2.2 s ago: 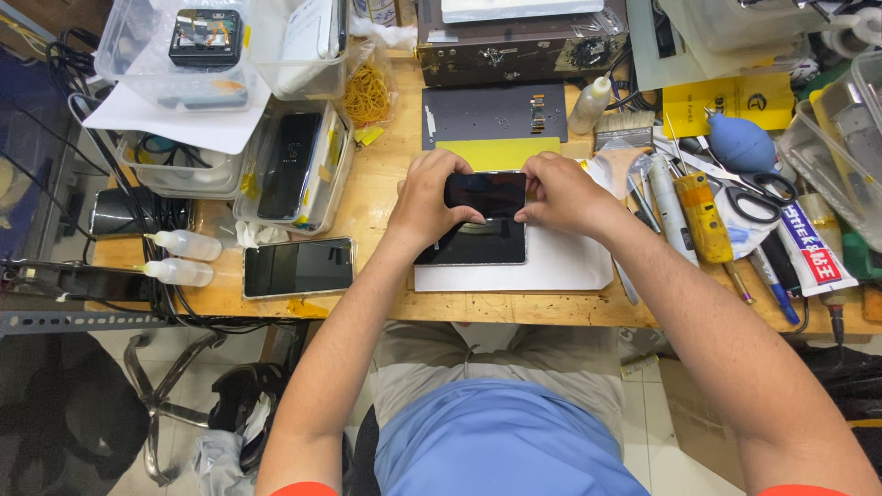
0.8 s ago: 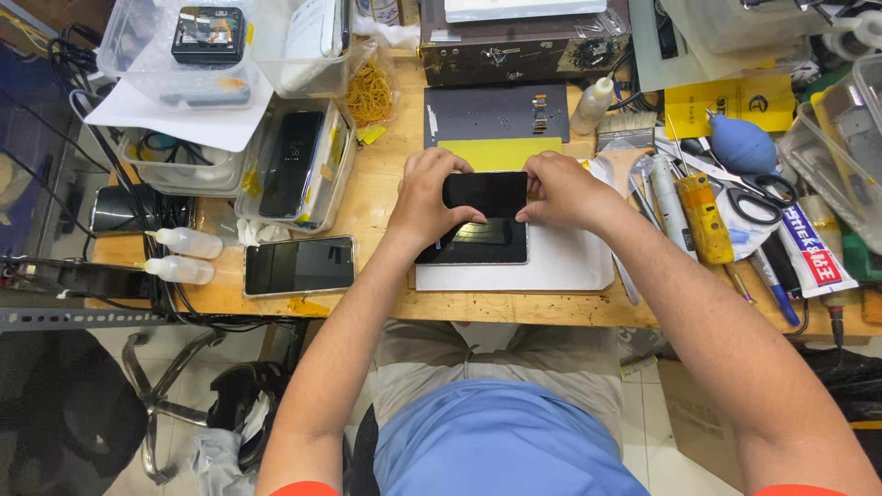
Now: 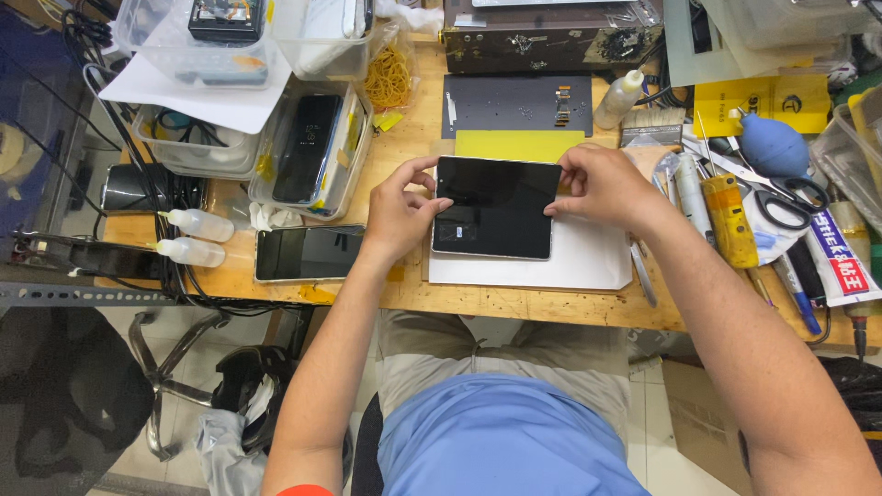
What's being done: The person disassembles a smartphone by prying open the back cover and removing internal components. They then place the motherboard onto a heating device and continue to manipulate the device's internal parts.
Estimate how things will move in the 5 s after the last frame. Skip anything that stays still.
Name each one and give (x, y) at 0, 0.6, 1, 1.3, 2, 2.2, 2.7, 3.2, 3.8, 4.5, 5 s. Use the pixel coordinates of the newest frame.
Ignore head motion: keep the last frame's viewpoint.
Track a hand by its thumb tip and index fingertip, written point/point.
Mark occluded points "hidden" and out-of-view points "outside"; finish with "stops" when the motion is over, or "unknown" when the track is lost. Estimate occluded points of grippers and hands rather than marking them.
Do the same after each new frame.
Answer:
foldable smartphone: (496, 208) (521, 203) (527, 208) (529, 211) (498, 216) (493, 216) (532, 217) (531, 224) (550, 253) (530, 230) (530, 222)
small translucent squeeze bottle: (617, 101) (617, 101) (625, 91) (621, 140) (541, 210) (533, 212) (630, 109) (617, 83) stops
left hand: (448, 205)/(437, 157) (471, 190)/(468, 154) (469, 198)/(463, 172) (463, 202)/(457, 187) (457, 208)/(457, 204) (458, 208)/(456, 204) (465, 206)/(457, 196) (467, 207)/(460, 202) (462, 226)/(470, 233) (484, 194)/(476, 166) (479, 203)/(478, 163)
right hand: (553, 211)/(560, 184) (619, 94)/(672, 73) (603, 92)/(642, 90) (609, 166)/(609, 101) (522, 232)/(528, 182) (517, 232)/(524, 186) (623, 126)/(639, 67) (605, 96)/(635, 58) (645, 98)/(687, 60) (507, 208)/(503, 166) (496, 196)/(491, 164)

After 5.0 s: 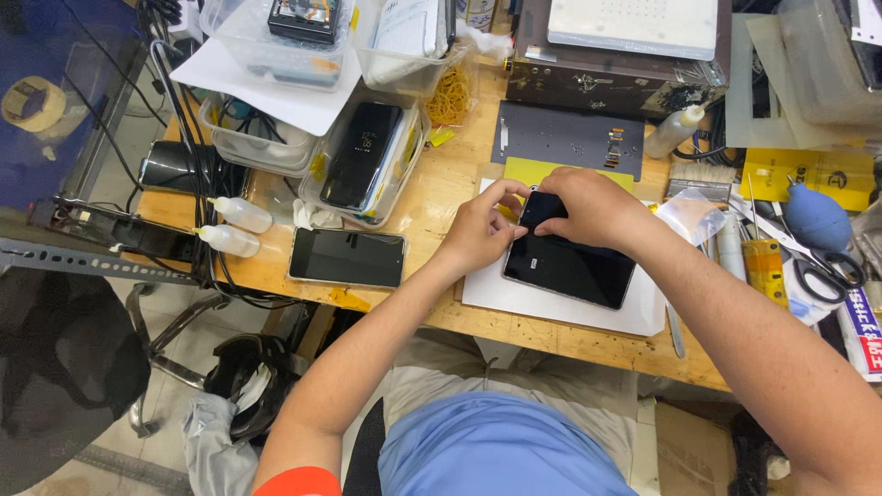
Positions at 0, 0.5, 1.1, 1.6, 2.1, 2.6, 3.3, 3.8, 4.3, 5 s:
right hand: (542, 227)/(539, 195) (545, 228)/(538, 193) (543, 228)/(538, 191) (544, 229)/(539, 192) (544, 228)/(538, 191) (543, 228)/(538, 193) (540, 234)/(537, 202) (538, 235)/(543, 207) (561, 185)/(555, 188) (579, 192)/(571, 188)

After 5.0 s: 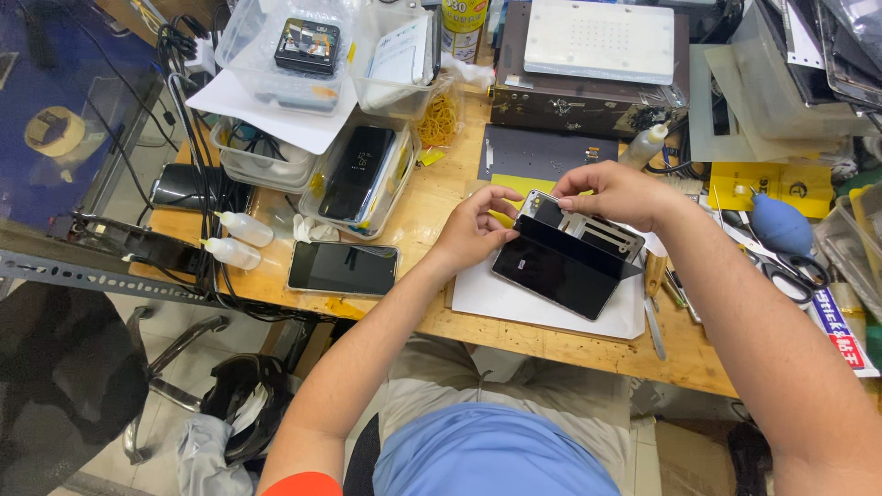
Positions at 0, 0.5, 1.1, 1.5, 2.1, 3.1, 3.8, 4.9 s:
foldable smartphone: (566, 255) (558, 227) (542, 206) (532, 200) (542, 206) (521, 222) (530, 218) (530, 186)
left hand: (515, 235)/(517, 196) (492, 205)/(479, 195) (522, 203)/(529, 187) (531, 209)/(541, 191) (491, 164)/(500, 154) (505, 197)/(512, 156) (501, 165)/(496, 141) (494, 183)/(486, 145)
right hand: (560, 203)/(553, 200) (595, 186)/(592, 181) (587, 167)/(589, 169) (558, 192)/(574, 168) (573, 201)/(589, 176) (551, 224)/(556, 196) (563, 217)/(566, 189) (578, 193)/(584, 162)

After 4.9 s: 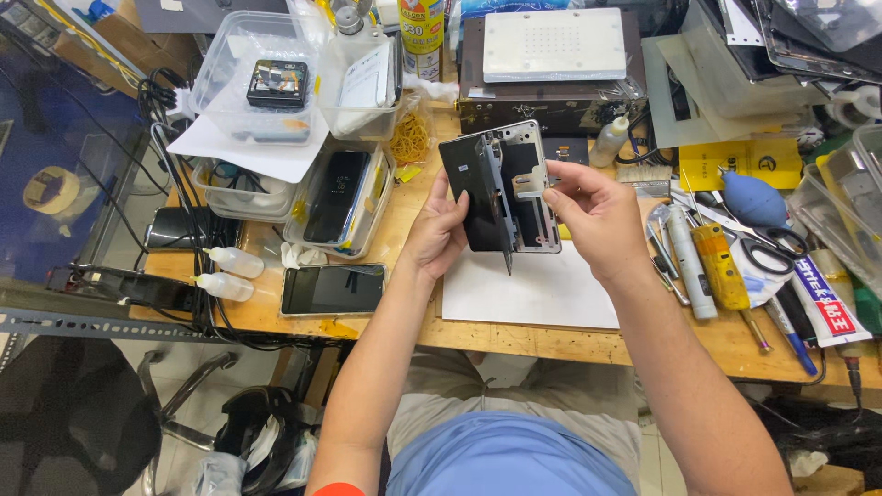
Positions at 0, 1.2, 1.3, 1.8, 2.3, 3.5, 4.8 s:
foldable smartphone: (502, 192) (502, 191) (515, 187) (526, 196) (525, 199) (556, 190) (586, 83)
small translucent squeeze bottle: (608, 142) (608, 142) (608, 142) (608, 142) (608, 142) (608, 142) (407, 192)
left hand: (468, 193)/(457, 157) (466, 185)/(456, 148) (470, 180)/(463, 140) (489, 179)/(487, 147) (493, 175)/(491, 155) (534, 199)/(530, 179) (422, 198)/(395, 179)
right hand: (546, 193)/(549, 163) (554, 200)/(562, 175) (560, 206)/(566, 181) (589, 208)/(572, 198) (563, 200)/(551, 188) (551, 218)/(548, 238) (569, 128)/(572, 128)

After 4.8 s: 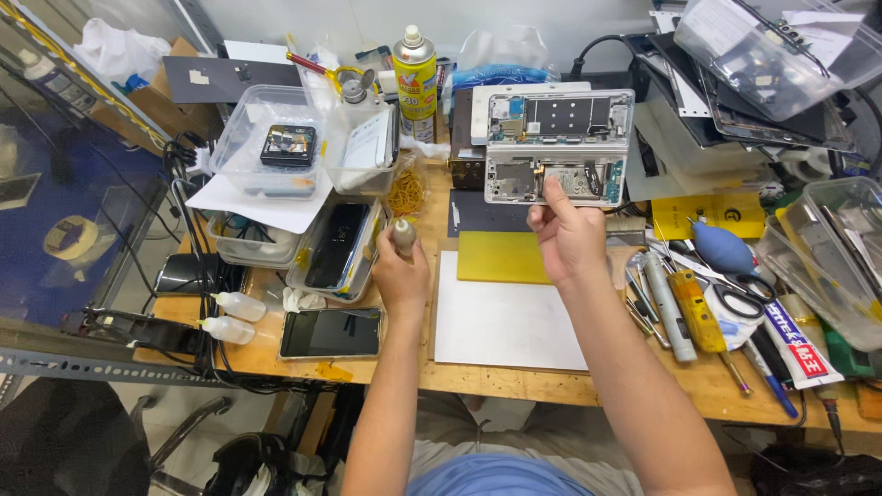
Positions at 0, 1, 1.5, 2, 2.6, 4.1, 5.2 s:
foldable smartphone: (560, 147) (539, 135) (537, 138) (528, 143) stops
left hand: (418, 245)/(393, 228) (433, 291)/(414, 283) (435, 291)/(423, 284) (488, 221)/(490, 223) (509, 175)/(522, 177) (466, 185)/(456, 183) (496, 188)/(479, 183)
right hand: (547, 185)/(550, 184) (533, 148)/(541, 158) (533, 147)/(539, 160) (546, 163)/(545, 175) (556, 193)/(551, 171) (602, 191)/(594, 186) (568, 121)/(564, 100)

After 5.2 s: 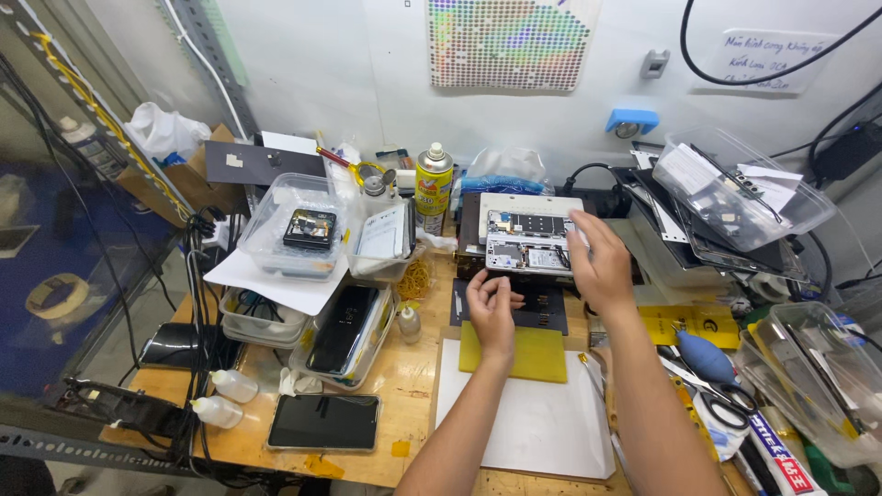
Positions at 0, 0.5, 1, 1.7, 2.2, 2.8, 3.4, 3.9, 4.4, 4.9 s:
left hand: (503, 281)/(486, 274) (525, 288)/(524, 266) stops
right hand: (573, 232)/(569, 213) (534, 230)/(527, 222) (538, 233)/(527, 223) (539, 233)/(529, 222) (499, 224)/(489, 214) (504, 214)/(495, 204) (564, 229)/(560, 217) (559, 230)/(560, 217) (558, 230)/(560, 218) (612, 234)/(608, 217)

